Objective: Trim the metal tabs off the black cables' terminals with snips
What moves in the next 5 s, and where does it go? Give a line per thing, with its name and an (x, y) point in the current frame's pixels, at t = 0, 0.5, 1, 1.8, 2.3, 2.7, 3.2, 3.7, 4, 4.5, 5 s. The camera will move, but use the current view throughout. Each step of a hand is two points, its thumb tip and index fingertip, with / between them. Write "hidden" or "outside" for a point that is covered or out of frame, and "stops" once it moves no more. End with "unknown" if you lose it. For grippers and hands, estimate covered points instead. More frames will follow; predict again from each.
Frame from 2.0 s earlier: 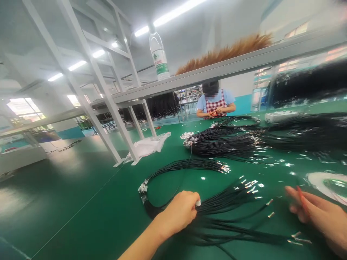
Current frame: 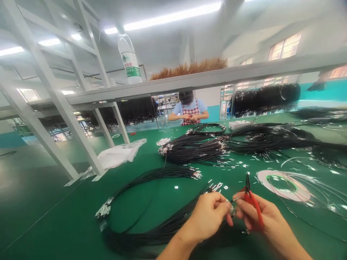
red-handled snips: (251, 199) (252, 208) (248, 200) (239, 208) (234, 213) (238, 214) (248, 199) (249, 196) (245, 199) (242, 199) (238, 198)
black cable with metal terminal: (220, 209) (221, 217) (218, 207) (207, 196) (207, 197) (210, 204) (216, 205) (221, 211) (218, 203) (216, 206) (218, 209)
left hand: (232, 204)/(234, 215) (236, 213)/(230, 223) (231, 205)/(233, 212) (216, 190)/(220, 195) (218, 191)/(220, 198) (223, 194)/(219, 204) (228, 199)/(224, 207) (234, 209)/(233, 215) (222, 201)/(229, 210) (229, 197)/(226, 210) (225, 207)/(222, 201)
right hand: (237, 196)/(233, 200) (236, 205)/(237, 214) (235, 199)/(233, 201) unknown

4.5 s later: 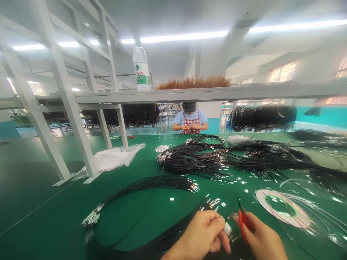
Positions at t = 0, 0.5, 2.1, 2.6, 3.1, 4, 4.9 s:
red-handled snips: (242, 220) (239, 219) hidden hidden (250, 211) (254, 214) (248, 214)
black cable with metal terminal: (216, 225) (217, 229) (213, 233) (215, 235) (184, 206) hidden hidden
black cable with metal terminal: hidden hidden hidden hidden hidden (183, 228) (219, 222)
left hand: (229, 217)/(226, 231) (225, 227)/(222, 220) (219, 223)/(212, 207) (220, 225)/(217, 215) (194, 197)/(196, 201) (178, 240)/(189, 234) (225, 221)/(228, 231)
right hand: (233, 217)/(240, 226) (226, 217)/(218, 221) unknown

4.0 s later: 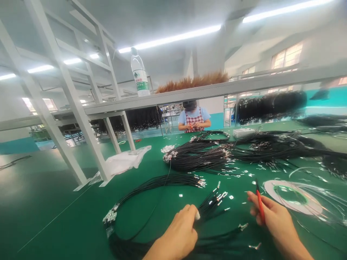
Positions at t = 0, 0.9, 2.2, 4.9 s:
red-handled snips: (260, 202) (251, 201) (250, 207) hidden
black cable with metal terminal: (192, 219) (225, 211) (225, 224) (209, 205)
left hand: (188, 230)/(199, 224) (230, 210)/(234, 219) (238, 222)/(232, 229) (216, 198)/(218, 206)
right hand: (246, 192)/(248, 202) (236, 199)/(238, 212) (235, 209)/(238, 218) unknown

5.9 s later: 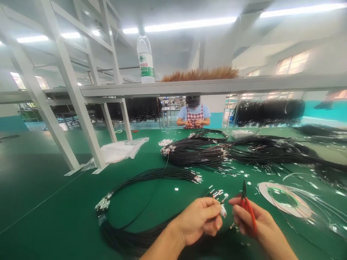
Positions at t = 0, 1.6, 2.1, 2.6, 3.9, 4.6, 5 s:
red-handled snips: (246, 204) (244, 205) (239, 212) (233, 219) (235, 225) (242, 208) (244, 205)
black cable with metal terminal: (214, 209) (222, 213) (206, 202) (205, 200) (209, 206) (214, 207) (217, 213)
left hand: (227, 206)/(222, 214) (225, 214)/(228, 220) (215, 196)/(218, 211) (213, 194)/(212, 211) (219, 199)/(219, 213) (226, 202)/(223, 213) (227, 211)/(227, 223)

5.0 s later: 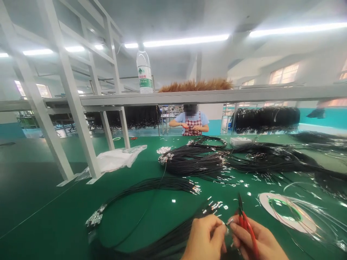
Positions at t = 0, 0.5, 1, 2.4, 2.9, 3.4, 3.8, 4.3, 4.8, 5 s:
red-handled snips: (243, 220) (244, 223) (252, 218) hidden hidden hidden (240, 219) (233, 216) stops
black cable with metal terminal: (216, 228) (220, 230) (217, 226) (219, 236) (216, 239) (216, 230) (209, 224) stops
left hand: (226, 226)/(227, 241) (227, 221)/(225, 244) (224, 224)/(226, 240) (224, 227)/(218, 207) (215, 222)/(215, 204) (214, 223)/(219, 211) (206, 206)/(205, 197) stops
right hand: (231, 220)/(229, 227) (231, 222)/(231, 229) (238, 212)/(236, 222) unknown

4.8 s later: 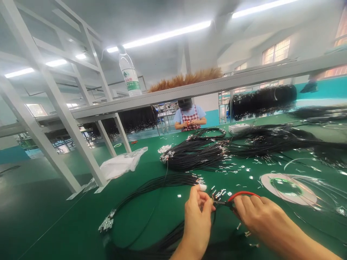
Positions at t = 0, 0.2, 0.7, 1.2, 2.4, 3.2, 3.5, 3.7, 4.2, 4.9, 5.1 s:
red-handled snips: (234, 201) (233, 200) (234, 200) (235, 204) (236, 203) (238, 202) (238, 203) (237, 202) (238, 207) (250, 203) (253, 202)
black cable with metal terminal: (214, 215) (214, 215) (211, 212) (214, 215) (215, 220) (217, 222) (216, 223) (215, 223) (216, 224) hidden hidden
left hand: (210, 198)/(207, 189) (210, 198)/(207, 190) (204, 191)/(203, 188) (211, 203)/(211, 195) (219, 210)/(219, 205) (222, 213)/(219, 206) (220, 212)/(218, 206) (219, 212)/(218, 206) (222, 212)/(218, 205) (205, 223)/(211, 216) (206, 215)/(213, 212)
right hand: (241, 203)/(243, 211) (240, 200)/(242, 210) (240, 201)/(243, 210) (244, 208)/(245, 216) (241, 205)/(246, 213) (243, 204)/(248, 212) (242, 206)/(249, 214) (242, 204)/(249, 214) (237, 212)/(242, 208) (239, 193)/(248, 210) (237, 196)/(240, 203)

